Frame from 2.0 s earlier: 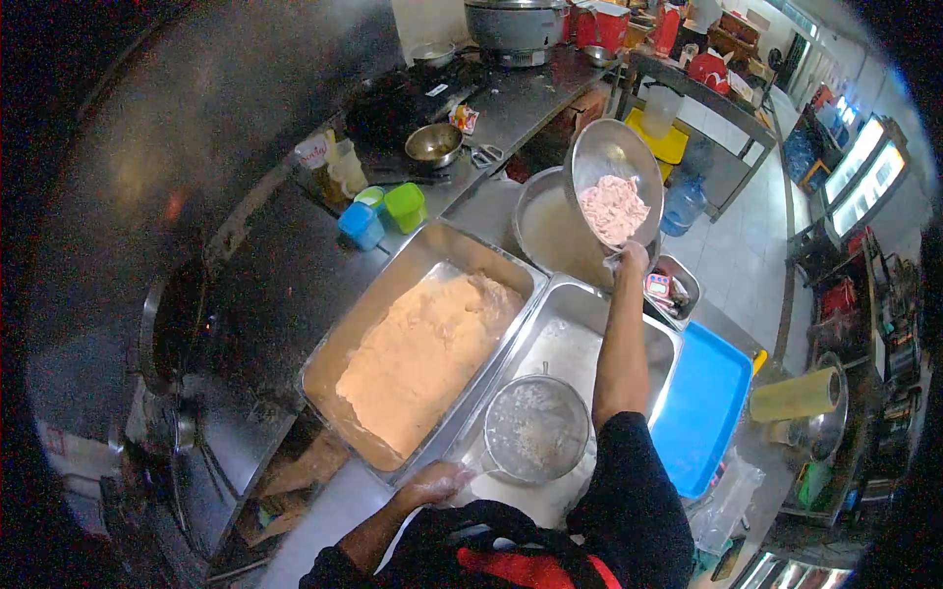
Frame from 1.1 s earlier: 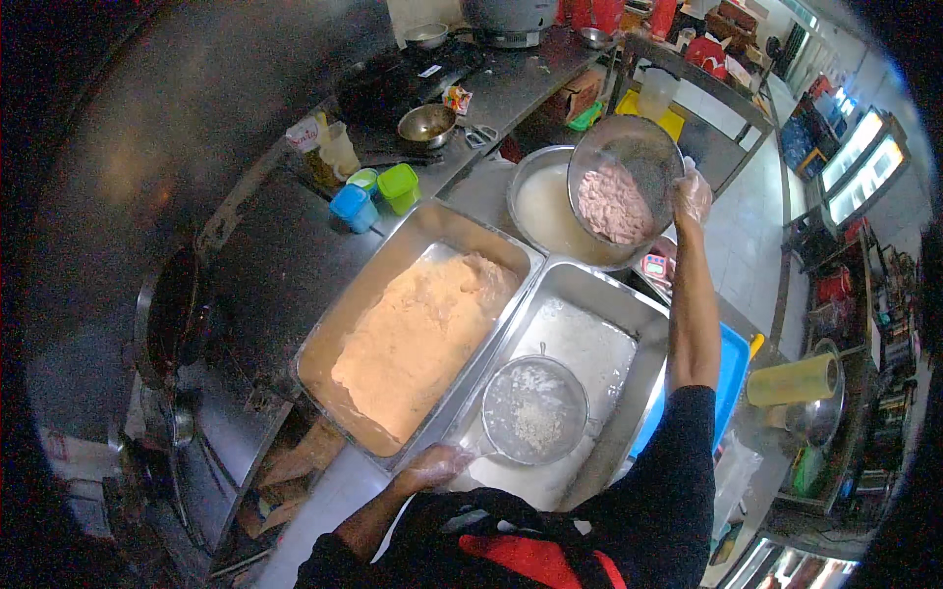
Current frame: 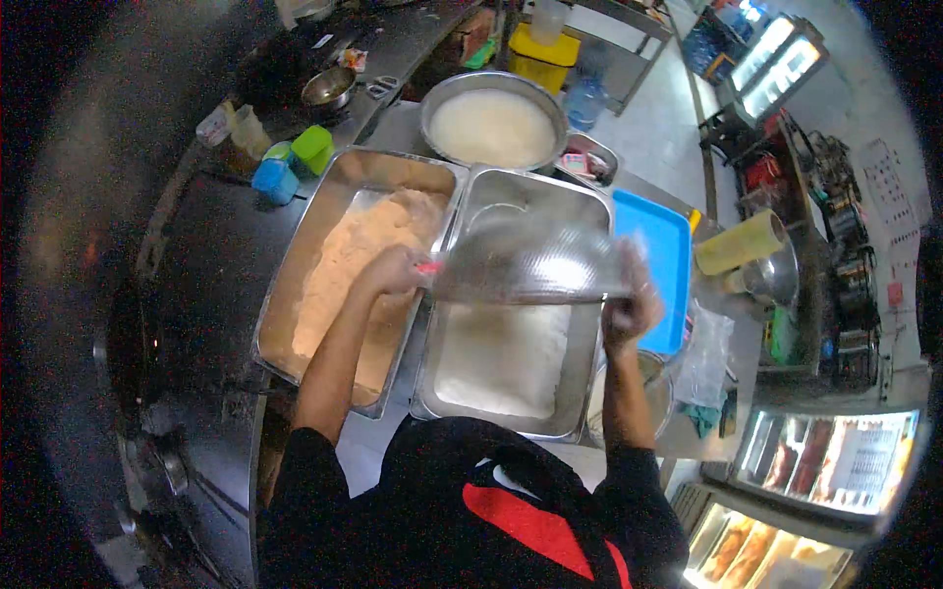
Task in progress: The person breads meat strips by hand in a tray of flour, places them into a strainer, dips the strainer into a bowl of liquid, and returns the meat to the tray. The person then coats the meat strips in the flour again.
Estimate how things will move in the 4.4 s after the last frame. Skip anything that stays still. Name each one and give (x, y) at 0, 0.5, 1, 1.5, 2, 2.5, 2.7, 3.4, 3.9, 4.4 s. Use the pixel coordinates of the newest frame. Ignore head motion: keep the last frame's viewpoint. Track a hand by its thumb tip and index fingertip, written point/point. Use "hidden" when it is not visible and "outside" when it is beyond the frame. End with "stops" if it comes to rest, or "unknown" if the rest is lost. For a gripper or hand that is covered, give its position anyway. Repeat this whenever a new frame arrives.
perforated steel colander bowl: (533, 265) (500, 379) (534, 95) (504, 130) stops
pile of raw meat strips: hidden (494, 379) (494, 379) (494, 379) (494, 379) (494, 379) (487, 378) (498, 386) (508, 357) (509, 332)
mesh sieve with red handle: (498, 234) (502, 246) (501, 274) (449, 230) (369, 214) stops
left hand: (433, 280)/(427, 268) (440, 282)/(416, 286) (418, 331)/(403, 339) (361, 338)/(358, 343) (333, 295)/(337, 313) (387, 313)/(388, 292) (487, 309)/(493, 285) (495, 355)/(477, 354) (480, 337)/(469, 333) (491, 353)/(487, 354)
right hand: (624, 272)/(630, 250) (635, 324)/(651, 299) (587, 141)/(593, 145) (572, 151)/(574, 153) (515, 303)/(525, 307) (503, 322)/(511, 329) (497, 330)/(507, 330) (525, 351)/(535, 351) (542, 346)/(540, 365) (534, 360)/(532, 370)

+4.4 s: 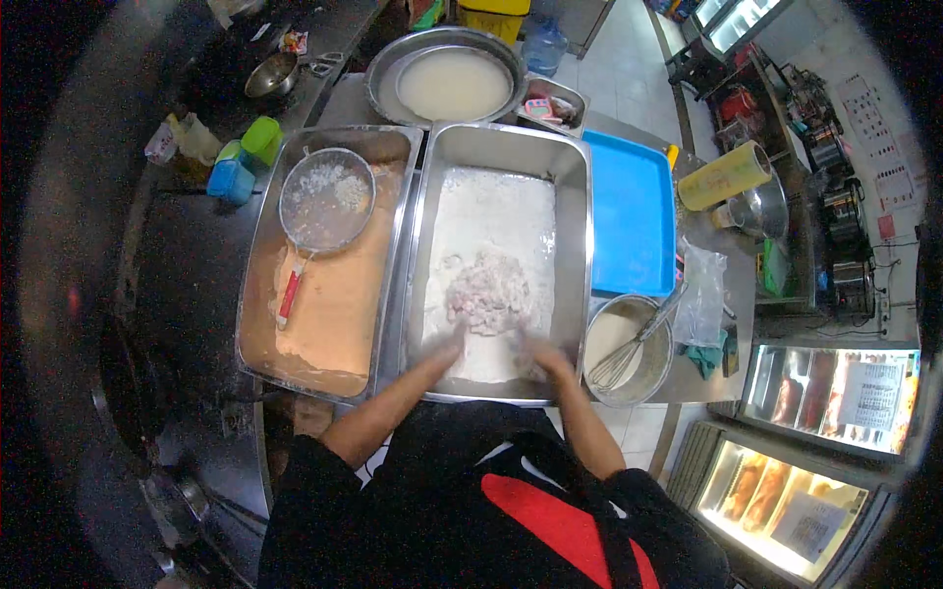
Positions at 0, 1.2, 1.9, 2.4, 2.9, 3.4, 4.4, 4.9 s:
pile of raw meat strips: (488, 293) (457, 310) (488, 318) (479, 339) (492, 314) (482, 316) (477, 294) (466, 304)
left hand: (473, 318)/(471, 319) (443, 304)/(442, 305) (440, 276)/(433, 266) (486, 286)/(474, 279) (467, 306)/(460, 304) (447, 313)/(462, 308) (459, 269)/(461, 266) (457, 240)/(448, 225)
right hand: (519, 318)/(520, 327) (466, 287)/(483, 258) (455, 278)/(462, 273) (494, 283)/(504, 271) (526, 307)/(527, 316) (534, 310)/(512, 317) (513, 259)/(515, 270) (474, 256)/(478, 252)

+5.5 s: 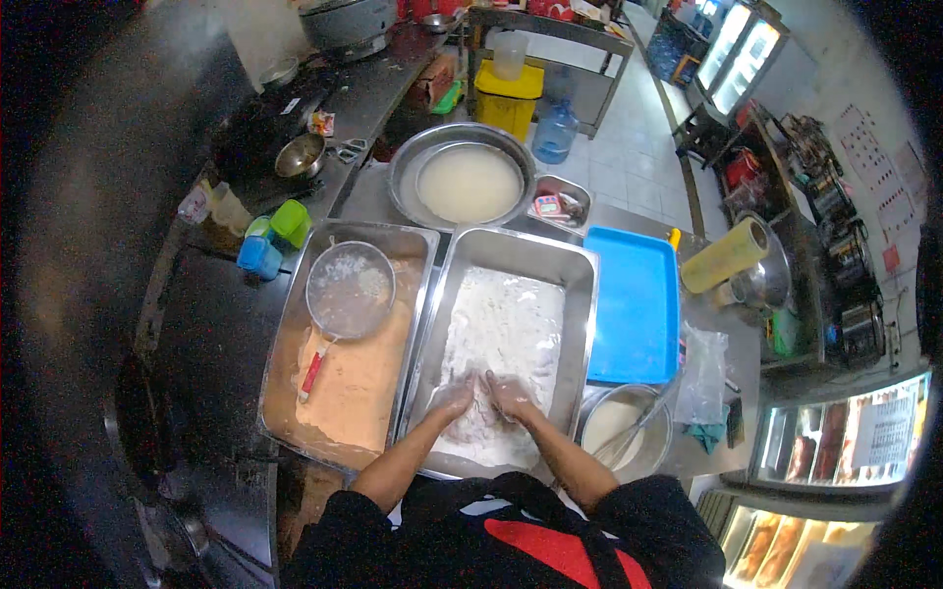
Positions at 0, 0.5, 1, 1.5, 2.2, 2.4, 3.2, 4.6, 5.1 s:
pile of raw meat strips: (483, 406) (507, 423) (488, 415) (480, 418) (506, 389) (494, 379) (493, 387) (482, 401) (477, 392)
left hand: (474, 379)/(469, 377) (481, 380)/(479, 384) (478, 381)/(473, 376) (473, 391)/(467, 382) (481, 383)/(476, 380) (493, 388)/(489, 383) (466, 381)/(460, 377) (502, 414)/(484, 383) (502, 417)/(496, 419)
right hand: (488, 383)/(494, 385) (521, 386)/(526, 383) (511, 385)/(516, 388) (510, 388)/(516, 395) (543, 392)/(536, 389) (512, 381)/(512, 383) (514, 346)/(513, 353) (526, 392)/(518, 377) (494, 379)/(506, 355)

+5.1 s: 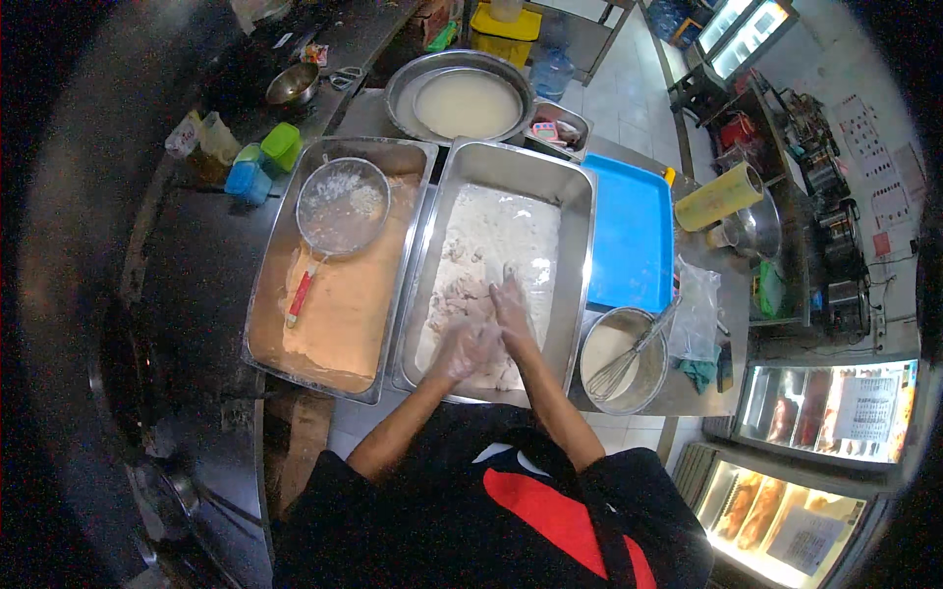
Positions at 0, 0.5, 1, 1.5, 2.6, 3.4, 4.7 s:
pile of raw meat strips: (467, 308) (467, 310) (479, 317) (474, 318) (486, 321) (475, 342) (491, 336)
left hand: (495, 331)/(487, 335) (497, 343)/(496, 342) (470, 304)/(470, 308) (468, 315)/(466, 309) (476, 315)/(465, 305) (444, 298)/(433, 280) (471, 326)/(464, 328)
right hand: (485, 295)/(496, 272) (496, 286)/(505, 264) (492, 318)/(491, 303) (512, 307)/(500, 317) (503, 321)/(496, 317) (456, 271)/(453, 258) (522, 323)/(532, 317)

